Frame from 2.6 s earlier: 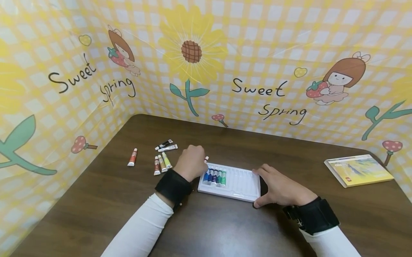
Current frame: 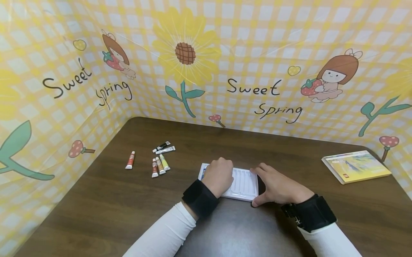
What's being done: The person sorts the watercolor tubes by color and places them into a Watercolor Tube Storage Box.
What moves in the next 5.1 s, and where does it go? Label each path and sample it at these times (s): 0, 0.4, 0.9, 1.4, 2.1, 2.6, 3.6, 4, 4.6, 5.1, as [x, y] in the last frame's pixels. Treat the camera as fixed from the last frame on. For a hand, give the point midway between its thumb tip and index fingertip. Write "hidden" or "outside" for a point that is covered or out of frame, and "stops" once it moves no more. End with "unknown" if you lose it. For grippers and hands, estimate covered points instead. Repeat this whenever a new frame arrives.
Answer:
left hand: [223, 173] [222, 174] [222, 175] [222, 174] [188, 147] [136, 144] [127, 159] stops

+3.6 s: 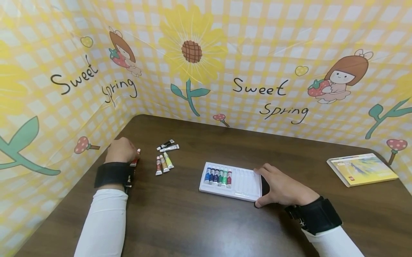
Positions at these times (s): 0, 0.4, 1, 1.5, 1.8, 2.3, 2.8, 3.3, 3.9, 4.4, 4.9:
orange-red paint tube: [136, 158] [136, 158] [136, 156] [136, 156] [137, 155] [137, 154] [136, 152] [148, 144] [170, 144] [186, 150] [205, 159]
left hand: [131, 156] [130, 156] [130, 155] [130, 154] [130, 154] [131, 155] [131, 153] [143, 147] [162, 149] [179, 154] [200, 161]

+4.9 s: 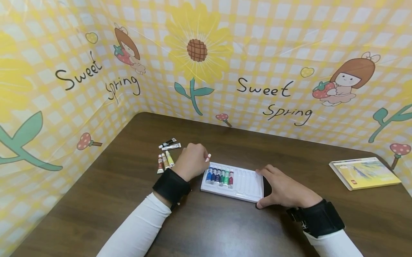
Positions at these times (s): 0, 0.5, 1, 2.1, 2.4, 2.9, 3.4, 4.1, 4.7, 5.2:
orange-red paint tube: [208, 158] [233, 169] hidden hidden hidden hidden hidden hidden hidden hidden
left hand: [202, 161] [226, 171] [237, 175] [235, 172] [237, 171] [235, 174] [236, 174] [233, 172] [232, 175] [231, 175]

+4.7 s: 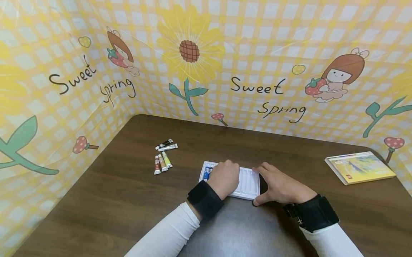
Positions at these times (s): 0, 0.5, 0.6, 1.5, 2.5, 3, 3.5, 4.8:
left hand: [228, 174] [227, 174] [228, 174] [189, 139] [151, 158] stops

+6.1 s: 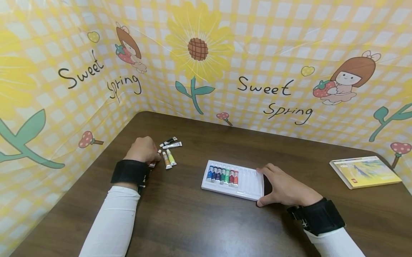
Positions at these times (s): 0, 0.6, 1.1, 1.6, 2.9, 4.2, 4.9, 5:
reddish-brown paint tube: [155, 159] [155, 157] [168, 149] [205, 157] hidden hidden hidden hidden
left hand: [150, 158] [150, 157] [163, 149] [198, 159] [241, 173] [239, 169] [237, 173] [237, 173]

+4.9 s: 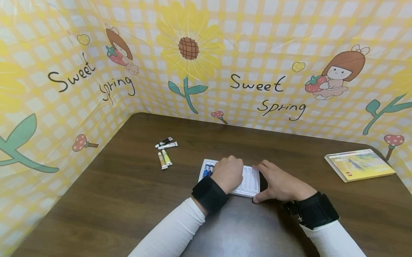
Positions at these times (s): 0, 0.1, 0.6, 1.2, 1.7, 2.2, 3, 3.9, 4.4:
ochre yellow paint tube: [162, 161] [162, 161] [162, 161] [162, 161] [162, 161] [162, 161] [162, 162] [153, 155] [154, 153]
left hand: [232, 171] [232, 171] [232, 172] [232, 172] [201, 146] [162, 150] [154, 157] [148, 154] [148, 154]

